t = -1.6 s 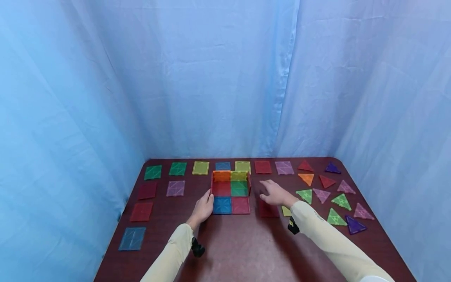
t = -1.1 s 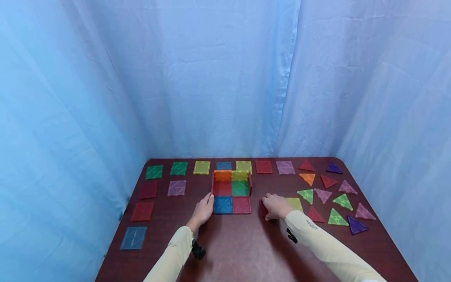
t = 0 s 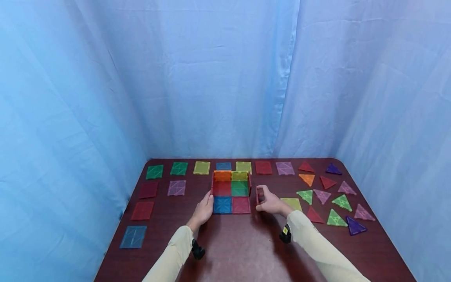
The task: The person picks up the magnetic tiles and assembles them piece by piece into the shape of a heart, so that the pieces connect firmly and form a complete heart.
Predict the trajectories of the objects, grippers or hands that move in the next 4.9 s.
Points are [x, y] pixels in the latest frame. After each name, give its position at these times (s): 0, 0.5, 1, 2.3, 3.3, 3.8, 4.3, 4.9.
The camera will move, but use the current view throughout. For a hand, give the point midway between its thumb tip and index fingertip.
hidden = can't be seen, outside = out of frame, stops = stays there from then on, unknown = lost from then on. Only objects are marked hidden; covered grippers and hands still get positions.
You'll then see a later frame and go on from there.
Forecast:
blue square tile: [133, 237] [133, 237] [133, 237] hidden [172, 214] [218, 196] [227, 206] [224, 206]
right hand: [259, 197] [255, 197] [254, 198] [254, 203] stops

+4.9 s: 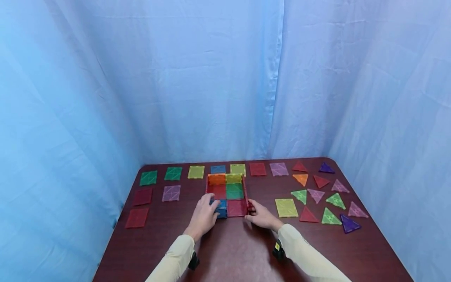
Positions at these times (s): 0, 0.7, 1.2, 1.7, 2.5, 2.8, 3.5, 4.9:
yellow square tile: [286, 208] [286, 208] [286, 208] [282, 208] [258, 196] [243, 206] [232, 212] [240, 211]
left hand: [223, 206] [219, 206] [213, 201] [210, 200] [210, 200] [210, 200] [211, 199] [215, 197]
right hand: [250, 206] [249, 207] [273, 199] [285, 207] [261, 196] [246, 204] [234, 208] [251, 192]

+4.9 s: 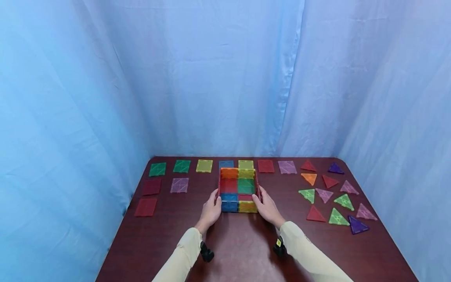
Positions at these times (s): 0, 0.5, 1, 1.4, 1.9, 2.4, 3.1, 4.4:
red square tile: [146, 207] [146, 207] [146, 207] [147, 205] [162, 207] [222, 169] [234, 176] [233, 174]
left hand: [223, 191] [223, 194] [181, 198] [157, 206] [166, 204] [221, 175] [235, 181] [192, 190]

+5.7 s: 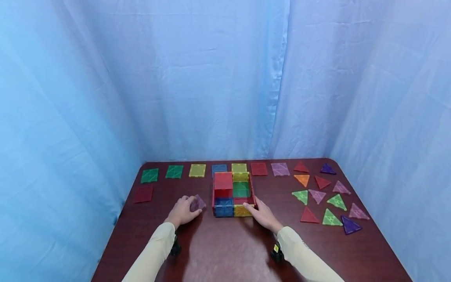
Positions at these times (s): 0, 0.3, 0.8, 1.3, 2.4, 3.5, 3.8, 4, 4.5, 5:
light purple square tile: [197, 204] [201, 177] [237, 166] [246, 177] [242, 180] stops
dark red square tile: [144, 193] [144, 193] [144, 193] [144, 193] [144, 193] [161, 194] [179, 202] [181, 203] [185, 206] [212, 191]
left hand: [203, 204] [208, 178] [243, 169] [252, 178] [240, 181] [173, 205] [189, 212] [187, 203] [191, 203] [216, 189]

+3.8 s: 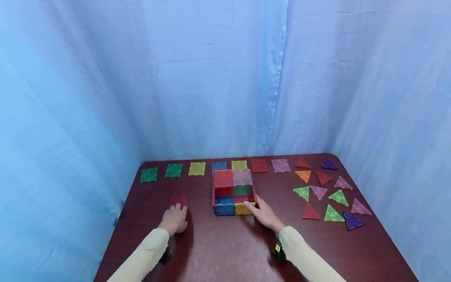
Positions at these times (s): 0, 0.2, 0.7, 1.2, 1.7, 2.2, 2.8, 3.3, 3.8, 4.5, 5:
dark red square tile: [179, 202] [180, 203] [185, 206] [211, 190] [223, 193] [224, 195] stops
green square tile: [149, 175] [149, 175] [149, 175] [149, 175] [149, 175] [149, 175] [149, 175] [149, 175] [149, 175] [151, 178] [175, 180]
left hand: [190, 212] [187, 202] [191, 202] [216, 188] [229, 190] [230, 194] [229, 196] [226, 195] [173, 172] [163, 189] unknown

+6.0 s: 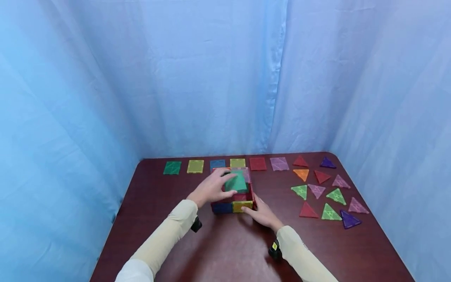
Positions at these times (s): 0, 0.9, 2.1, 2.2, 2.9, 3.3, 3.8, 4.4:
multicolored magnetic tile box: [232, 191] [232, 190] [175, 203] [163, 206] [145, 209] stops
blue square tile: [223, 208] [223, 208] [165, 223] [151, 228] [132, 231] [134, 231] [132, 232] [130, 232]
yellow square tile: [242, 207] [242, 207] [184, 220] [172, 224] [153, 228] stops
red square tile: [221, 176] [221, 176] [164, 190] [151, 193] [135, 195] stops
light purple square tile: [244, 173] [244, 173] [184, 186] [172, 189] [155, 192] stops
dark red square tile: hidden hidden [163, 208] [150, 212] [133, 214] [135, 214] [124, 219] [124, 219]
green square tile: [236, 183] [242, 192] [184, 205] [170, 209] [151, 212] stops
light green triangle tile: [301, 190] [301, 190] [301, 190] [301, 190] [301, 190] [300, 189] [259, 190] [228, 201]
left hand: [239, 183] [244, 190] [160, 195] [148, 197] [130, 201] [130, 204] [152, 186] [227, 202]
right hand: [249, 197] [250, 197] [196, 199] [185, 202] [245, 188] [291, 194] [259, 197] [238, 206]

